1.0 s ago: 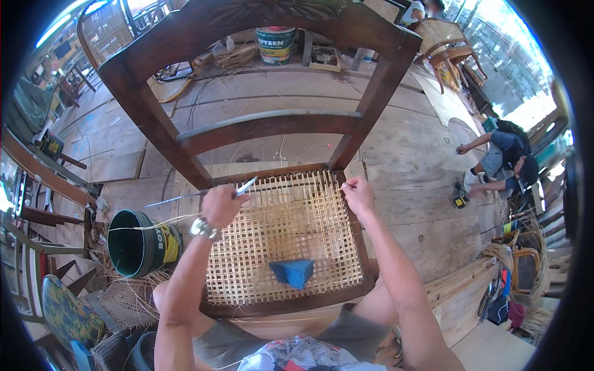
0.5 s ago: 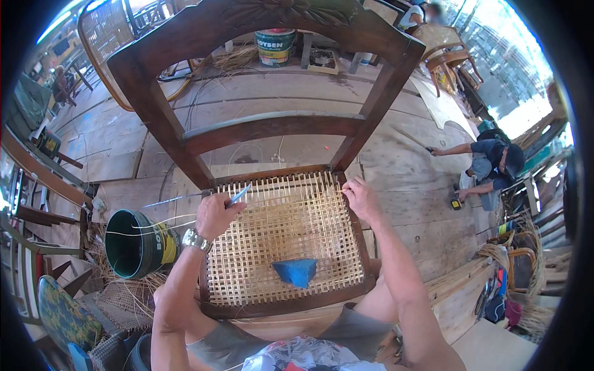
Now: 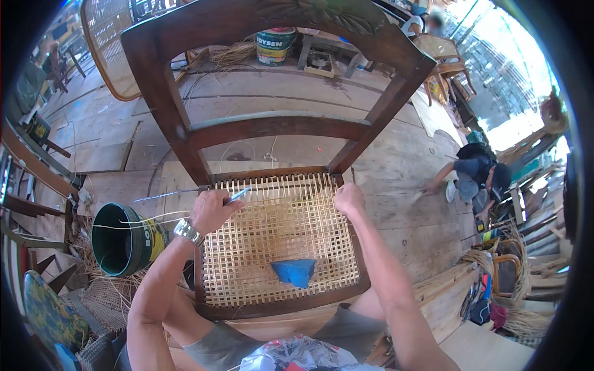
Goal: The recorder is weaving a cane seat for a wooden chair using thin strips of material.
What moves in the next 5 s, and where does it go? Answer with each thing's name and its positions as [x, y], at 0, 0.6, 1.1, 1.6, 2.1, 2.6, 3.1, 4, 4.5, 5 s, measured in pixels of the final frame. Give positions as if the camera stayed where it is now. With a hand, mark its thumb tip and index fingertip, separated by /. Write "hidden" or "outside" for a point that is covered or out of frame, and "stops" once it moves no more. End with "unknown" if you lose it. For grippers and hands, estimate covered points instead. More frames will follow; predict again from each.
small metal cutting tool: [236, 197] [206, 203] [196, 195] stops
long thin cane strip: [186, 217] [174, 213] [210, 205] [212, 205] [213, 205] [213, 204] [215, 204] [212, 211] stops
left hand: [241, 204]/[226, 207] [215, 209]/[201, 213] [213, 207]/[199, 214] [213, 208]/[200, 214] [211, 208]/[197, 212] [214, 203]/[198, 210] [214, 204]/[199, 209] [208, 211]/[199, 219] stops
right hand: [341, 189]/[342, 193] [340, 199]/[347, 185] [328, 214]/[331, 194] [314, 214]/[323, 200] [312, 213]/[326, 201] [308, 215]/[320, 202] [304, 218]/[309, 202] [332, 201]/[330, 196] [315, 209]/[315, 198] [349, 199]/[352, 188]

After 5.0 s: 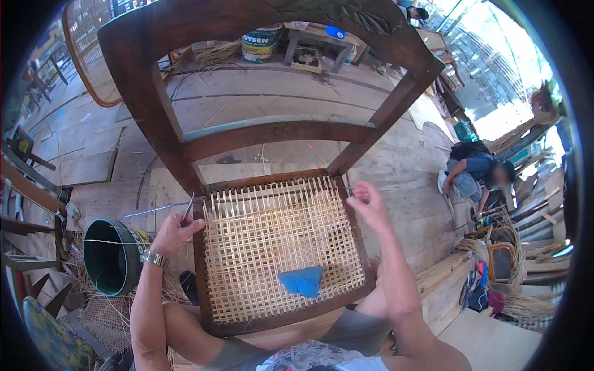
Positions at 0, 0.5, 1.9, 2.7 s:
small metal cutting tool: [187, 211] [176, 215] hidden [55, 309]
long thin cane strip: [204, 222] [202, 224] [170, 266] [117, 289]
left hand: [202, 222]/[193, 231] [200, 226]/[184, 231] [172, 272]/[162, 278] [67, 318]/[66, 321]
right hand: [348, 201]/[351, 189] [348, 206]/[353, 191] [360, 231]/[363, 217] [239, 248]/[240, 247]

